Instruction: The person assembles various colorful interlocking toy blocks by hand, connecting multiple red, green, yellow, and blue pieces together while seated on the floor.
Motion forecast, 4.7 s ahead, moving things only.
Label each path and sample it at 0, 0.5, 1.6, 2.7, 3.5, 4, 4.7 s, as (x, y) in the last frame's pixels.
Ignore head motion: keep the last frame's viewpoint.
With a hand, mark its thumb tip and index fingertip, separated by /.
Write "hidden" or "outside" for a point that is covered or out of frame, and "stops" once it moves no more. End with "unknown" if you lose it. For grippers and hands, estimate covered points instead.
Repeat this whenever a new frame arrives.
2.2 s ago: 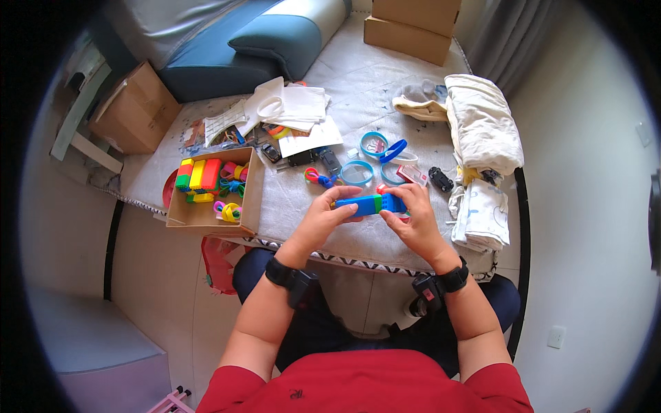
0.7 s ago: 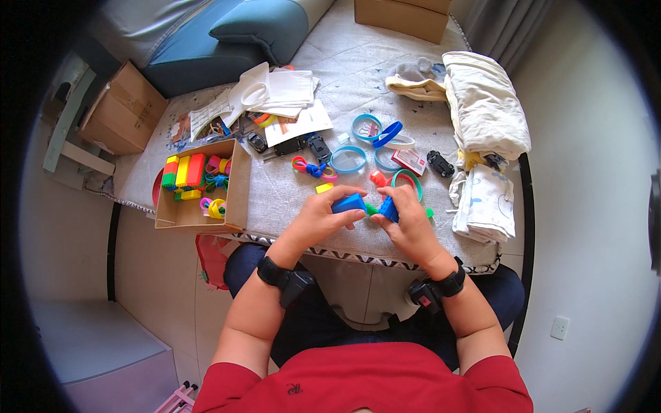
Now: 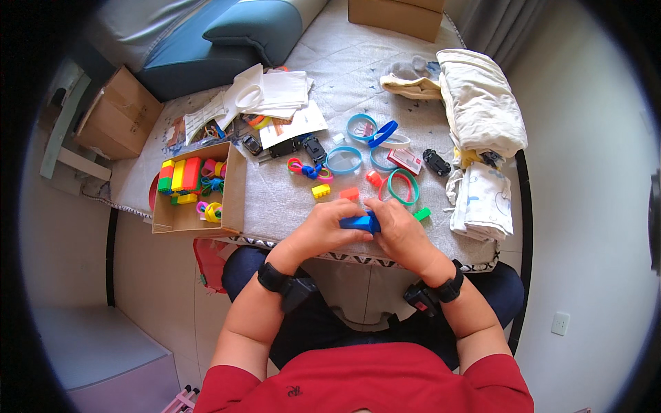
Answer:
stack of blue toy blocks: (358, 222) (350, 226) (357, 216) (368, 212) (366, 224) (362, 202) (310, 195)
left hand: (365, 241)/(362, 220) (358, 242)/(361, 224) (365, 225)/(363, 218) (364, 200)/(374, 191) (374, 212)/(382, 211) (368, 202)/(369, 185) (306, 196)/(308, 182)
right hand: (376, 229)/(366, 196) (374, 235)/(365, 201) (376, 226)/(363, 197) (359, 237)/(371, 181) (359, 243)/(364, 194) (351, 240)/(362, 172) (314, 215)/(311, 170)

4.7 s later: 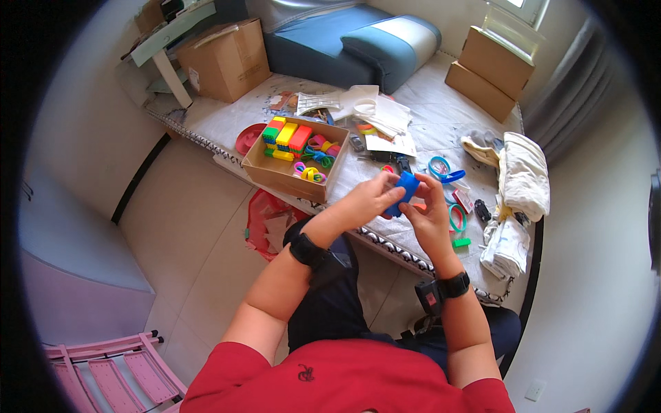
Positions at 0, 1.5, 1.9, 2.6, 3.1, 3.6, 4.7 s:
stack of blue toy blocks: (402, 193) (409, 179) (368, 157) (363, 163) (367, 158) (359, 150) (333, 155)
open cardboard box of toys: (296, 158) (347, 183) stops
left hand: (400, 191)/(399, 185) (379, 190)/(381, 169) (336, 170)/(336, 143) (334, 170)/(342, 148) (336, 167)/(346, 144) (345, 173)/(351, 149) (332, 177)/(342, 141)
right hand: (398, 208)/(413, 175) (409, 189)/(412, 168) (369, 173)/(370, 149) (363, 177)/(367, 154) (370, 170)/(372, 148) (360, 165)/(363, 147) (388, 176)/(384, 161)

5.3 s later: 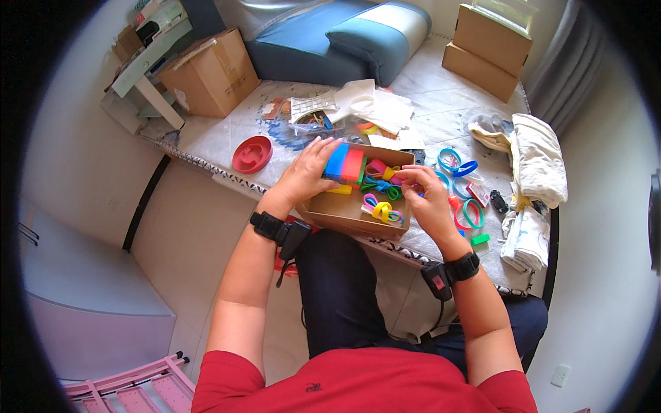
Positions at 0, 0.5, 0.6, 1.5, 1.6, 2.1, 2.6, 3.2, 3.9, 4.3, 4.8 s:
stack of blue toy blocks: (337, 161) (337, 161) (337, 161) (337, 161) (337, 161) (337, 161) (337, 161) (337, 163) (451, 216) (464, 237) (467, 237)
left hand: (331, 184)/(340, 142) (332, 183)/(331, 134) (331, 184)/(332, 134) (327, 188)/(333, 136) (323, 186)/(332, 137) (313, 175)/(325, 136) (317, 183)/(328, 139) (329, 177)/(346, 153) (441, 215)/(435, 203) (455, 235)/(451, 230) (458, 235)/(454, 234)
right hand: (404, 184)/(398, 175) (409, 190)/(409, 171) (404, 194)/(407, 171) stops

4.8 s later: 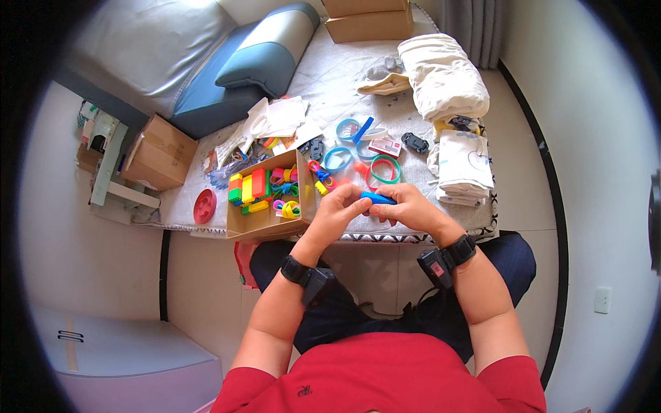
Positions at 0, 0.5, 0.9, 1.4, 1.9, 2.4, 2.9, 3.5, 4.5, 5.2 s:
stack of blue toy blocks: (377, 198) (373, 198) (374, 202) (385, 186) (375, 181) (348, 174) (249, 183) (255, 178) (249, 183) (223, 185)
open cardboard box of toys: (270, 195) (270, 195) (270, 195) (270, 195) (270, 195) (270, 195) (270, 195) (270, 195) (262, 204) (243, 202)
left hand: (368, 201)/(368, 200) (361, 195)/(359, 199) (367, 190)/(365, 200) (359, 174)/(366, 183) (361, 177)/(363, 168) (329, 173)/(341, 158) (245, 187)/(241, 172) (256, 190)/(251, 174) (243, 204)/(231, 183) (219, 211)/(214, 189)
right hand: (370, 210)/(371, 211) (365, 209)/(367, 206) (361, 211)/(358, 205) (373, 191)/(379, 191) (373, 186)/(369, 179) (334, 177)/(339, 170) (254, 195)/(242, 172) (265, 187)/(256, 175) (292, 182)/(280, 173) (277, 212)/(274, 188)

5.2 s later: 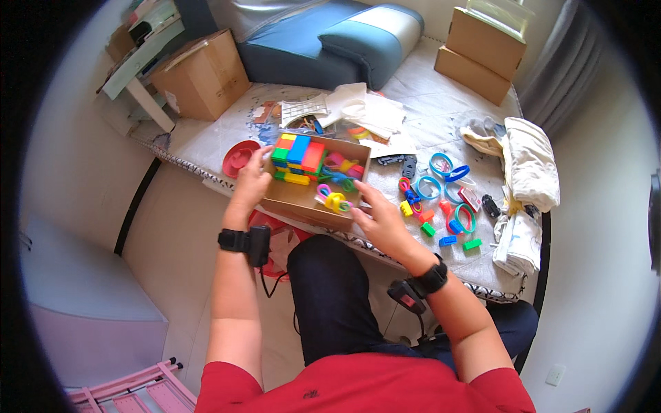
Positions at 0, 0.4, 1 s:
stack of blue toy blocks: (299, 150) (287, 141) (296, 143)
open cardboard box of toys: (313, 181) (304, 171) (309, 171)
left hand: (263, 173)/(269, 146) (264, 158)/(264, 136) (429, 207)/(436, 196)
right hand: (352, 210)/(356, 183) (334, 210)/(338, 180) (450, 239)/(446, 223)

